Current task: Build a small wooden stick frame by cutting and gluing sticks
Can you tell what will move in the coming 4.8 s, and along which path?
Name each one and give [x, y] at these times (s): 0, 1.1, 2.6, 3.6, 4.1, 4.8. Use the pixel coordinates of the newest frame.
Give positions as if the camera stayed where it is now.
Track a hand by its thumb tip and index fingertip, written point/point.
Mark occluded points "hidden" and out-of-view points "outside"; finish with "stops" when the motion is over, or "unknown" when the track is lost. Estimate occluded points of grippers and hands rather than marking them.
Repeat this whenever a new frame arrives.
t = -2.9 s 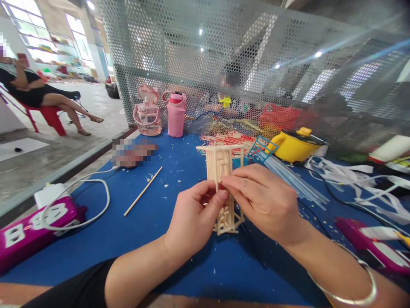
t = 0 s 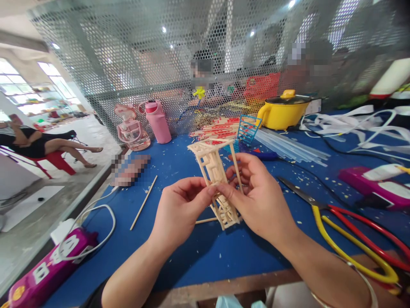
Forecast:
wooden stick frame: [220, 184] [217, 183] [218, 191] [221, 189] [212, 179] [198, 177]
left hand: [217, 188]/[216, 187] [208, 182]/[210, 175] [212, 183]/[214, 184] [208, 177]/[218, 176] [209, 181]/[211, 169] [188, 183]/[200, 166]
right hand: [217, 182]/[226, 161] [222, 177]/[223, 160] [217, 181]/[216, 158] [212, 178]/[219, 156] [226, 169]/[229, 163] [227, 178]/[217, 161]

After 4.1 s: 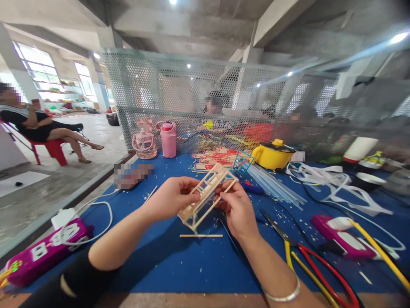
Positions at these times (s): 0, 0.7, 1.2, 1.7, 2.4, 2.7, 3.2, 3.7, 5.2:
wooden stick frame: [208, 197] [195, 194] [194, 193] [193, 193] [194, 192] [194, 193] [191, 192] [192, 194] [207, 194]
left hand: [205, 197]/[208, 189] [186, 197]/[198, 185] [189, 195]/[199, 182] [190, 196]/[200, 181] [192, 196]/[199, 183] [192, 195]/[198, 182] [172, 178]/[176, 168] [182, 200]/[190, 188] [201, 201]/[198, 201]
right hand: [220, 192]/[222, 187] [218, 200]/[213, 183] [209, 199]/[205, 193] [206, 200]/[204, 194] [206, 201]/[203, 194] [206, 201]/[203, 194] [217, 198]/[214, 180] [206, 194]/[207, 190] [216, 208]/[222, 206]

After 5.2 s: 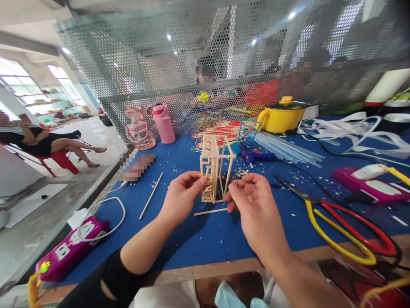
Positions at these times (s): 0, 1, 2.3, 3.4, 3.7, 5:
wooden stick frame: [215, 169] [195, 162] [194, 161] [194, 161] [193, 160] [200, 164]
tiny wooden stick piece: hidden [244, 217] [192, 170] hidden hidden hidden
left hand: [209, 178]/[206, 179] [198, 172]/[199, 174] [196, 173]/[195, 169] [197, 172]/[196, 168] [195, 172]/[195, 170] [226, 241]/[227, 247]
right hand: [227, 181]/[234, 179] [247, 216]/[244, 219] [194, 168]/[192, 174] [197, 168]/[196, 174] [196, 169]/[195, 175] [309, 222]/[308, 207]

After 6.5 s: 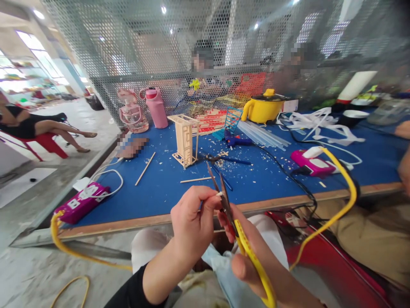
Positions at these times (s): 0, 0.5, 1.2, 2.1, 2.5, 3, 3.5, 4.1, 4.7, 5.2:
scissors with red and yellow handles: [236, 228] [236, 230] [234, 227] [233, 228] [232, 227] [230, 230] [253, 216] [266, 183] [263, 167] [263, 167]
tiny wooden stick piece: [220, 194] [218, 199] [212, 195] hidden hidden hidden [212, 194] [204, 180] [198, 167] [200, 149]
left hand: [213, 194]/[217, 199] [214, 198]/[218, 205] [211, 195]/[211, 195] [202, 202]/[213, 205] [205, 200]/[214, 202] [207, 206]/[216, 208] [211, 196]/[214, 200] [205, 167]/[203, 180] [201, 165]/[199, 178] [169, 156]/[156, 137]
right hand: [241, 268]/[212, 207] [217, 232]/[213, 213] [211, 236]/[215, 204] [207, 242]/[217, 205] [214, 232]/[219, 214] [208, 238]/[218, 211] [233, 211]/[244, 198] [241, 172]/[235, 165] [200, 169]/[196, 176] [243, 120]/[243, 125]

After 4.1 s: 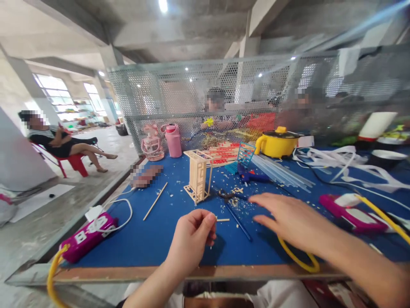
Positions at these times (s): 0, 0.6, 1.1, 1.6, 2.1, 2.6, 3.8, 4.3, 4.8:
wooden stick frame: [199, 176] [199, 176] [199, 176] [207, 183] [206, 185] [205, 185] [208, 187] stops
scissors with red and yellow handles: [293, 240] [281, 215] stops
tiny wooden stick piece: [218, 228] [211, 210] [214, 191] [217, 172] [203, 178] hidden hidden hidden hidden
left hand: [218, 212]/[216, 227] [214, 209]/[212, 224] [181, 193]/[171, 171] [206, 182]/[206, 174] [208, 185]/[210, 178] [210, 187]/[209, 176] [206, 182]/[209, 182] [205, 181]/[207, 181] [204, 183]/[205, 184]
right hand: [260, 219]/[252, 209] [214, 215]/[209, 222] [258, 162]/[258, 166] [218, 174]/[218, 176] [209, 177]/[207, 177] [204, 180]/[202, 180] [207, 183]/[206, 184] [216, 179]/[214, 178] [207, 183]/[205, 186]

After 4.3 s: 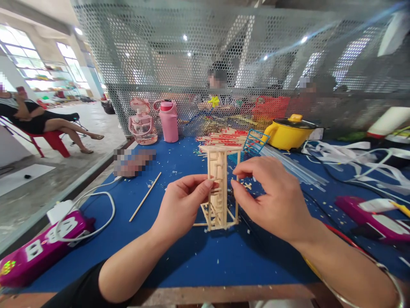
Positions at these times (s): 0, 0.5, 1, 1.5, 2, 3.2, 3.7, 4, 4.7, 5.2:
wooden stick frame: [221, 187] [222, 189] [207, 191] [212, 203] [211, 199] [210, 206] [217, 197] [222, 192] [231, 169] [229, 171]
scissors with red and yellow handles: [324, 235] [324, 235] [324, 235] [309, 229] stops
left hand: [218, 180]/[218, 180] [216, 182]/[216, 183] [200, 167]/[201, 171] [220, 176]/[219, 181] [224, 187]/[224, 189] [230, 182]/[228, 185] [230, 181]/[229, 185] [234, 177]/[229, 180] [224, 174]/[222, 169] [224, 176]/[222, 174]
right hand: [235, 179]/[232, 177] [220, 184]/[217, 187] [283, 226]/[278, 217] [297, 231]/[287, 213] [259, 158]/[250, 153] [228, 179]/[225, 179] [234, 179]/[229, 176] [237, 180]/[233, 178] [239, 181]/[248, 172] [226, 176]/[233, 164]

